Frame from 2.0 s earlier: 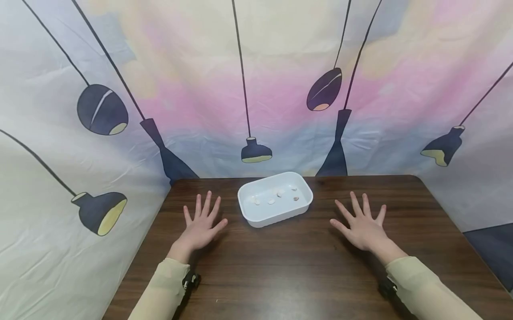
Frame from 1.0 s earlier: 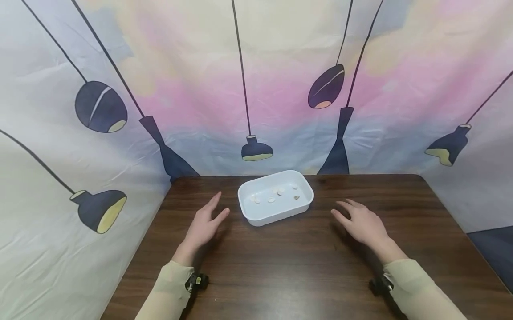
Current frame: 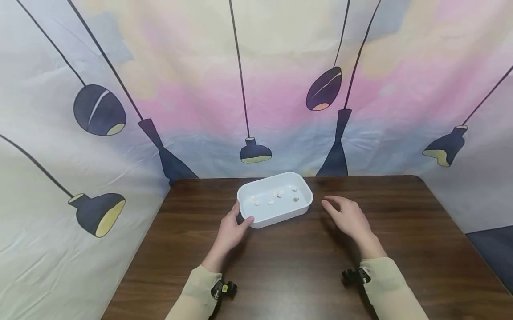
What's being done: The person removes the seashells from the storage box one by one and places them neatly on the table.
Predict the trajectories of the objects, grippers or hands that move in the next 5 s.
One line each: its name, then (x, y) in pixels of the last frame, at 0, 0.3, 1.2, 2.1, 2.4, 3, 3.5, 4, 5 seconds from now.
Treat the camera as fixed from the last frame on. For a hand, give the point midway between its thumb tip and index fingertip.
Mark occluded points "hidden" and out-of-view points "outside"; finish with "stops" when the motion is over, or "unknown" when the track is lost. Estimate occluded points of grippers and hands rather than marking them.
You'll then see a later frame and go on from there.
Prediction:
right hand: (318, 199) (317, 198) (288, 196) (272, 201) stops

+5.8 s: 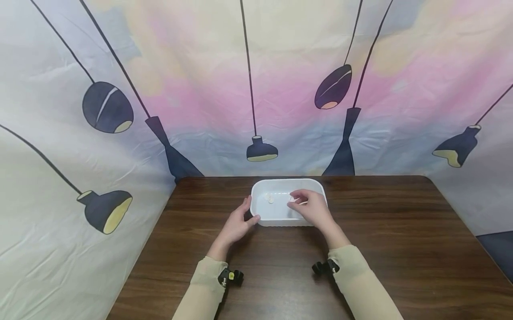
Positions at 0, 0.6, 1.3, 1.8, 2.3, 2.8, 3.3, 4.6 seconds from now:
small white seashell: (291, 200) (291, 203) (283, 213) (278, 234) (278, 239) (276, 242) stops
right hand: (283, 200) (283, 204) (275, 215) (270, 237) (270, 243) stops

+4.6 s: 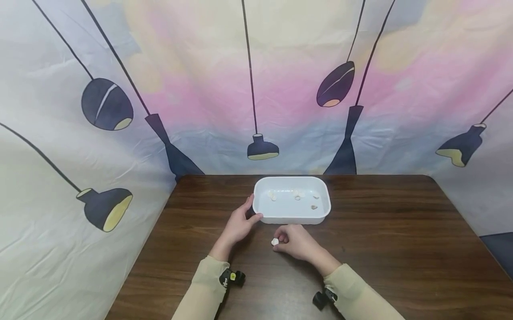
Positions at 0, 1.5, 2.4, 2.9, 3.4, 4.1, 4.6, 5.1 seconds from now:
right hand: (268, 246) (269, 245) (272, 229) (288, 208) (292, 202) (279, 199) (270, 199) (269, 199)

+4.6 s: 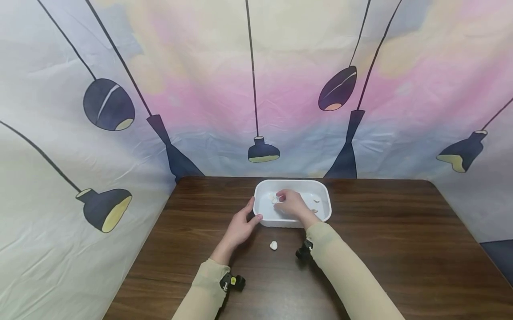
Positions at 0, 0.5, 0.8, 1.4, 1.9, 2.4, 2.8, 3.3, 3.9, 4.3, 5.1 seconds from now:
small cream seashell: (274, 201) (274, 200) (274, 200) (275, 200) (274, 200) (275, 200) (274, 198) (281, 189) (285, 193) (287, 195) (289, 207)
right hand: (270, 201) (269, 202) (268, 202) (268, 202) (268, 202) (269, 202) (269, 202) (274, 191) (278, 194) (280, 197) (282, 210)

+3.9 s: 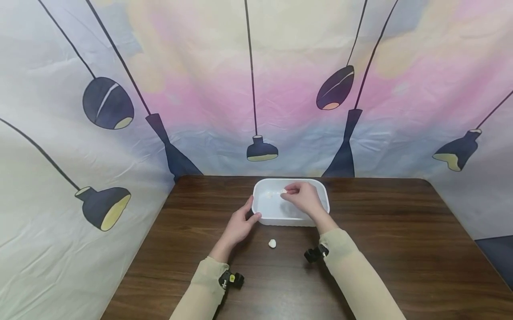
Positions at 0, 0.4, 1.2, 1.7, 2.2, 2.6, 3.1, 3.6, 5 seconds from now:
small cream seashell: (284, 191) (285, 193) (287, 205) (288, 216) (280, 235) (282, 243) stops
right hand: (277, 193) (279, 196) (280, 209) (281, 220) (274, 240) (277, 248) stops

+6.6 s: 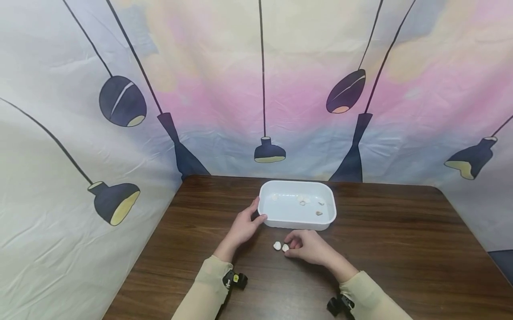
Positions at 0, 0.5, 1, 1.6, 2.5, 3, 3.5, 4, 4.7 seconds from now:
right hand: (280, 250) (281, 248) (282, 243) (293, 216) (294, 202) (276, 201) (269, 199) (270, 203) (271, 204)

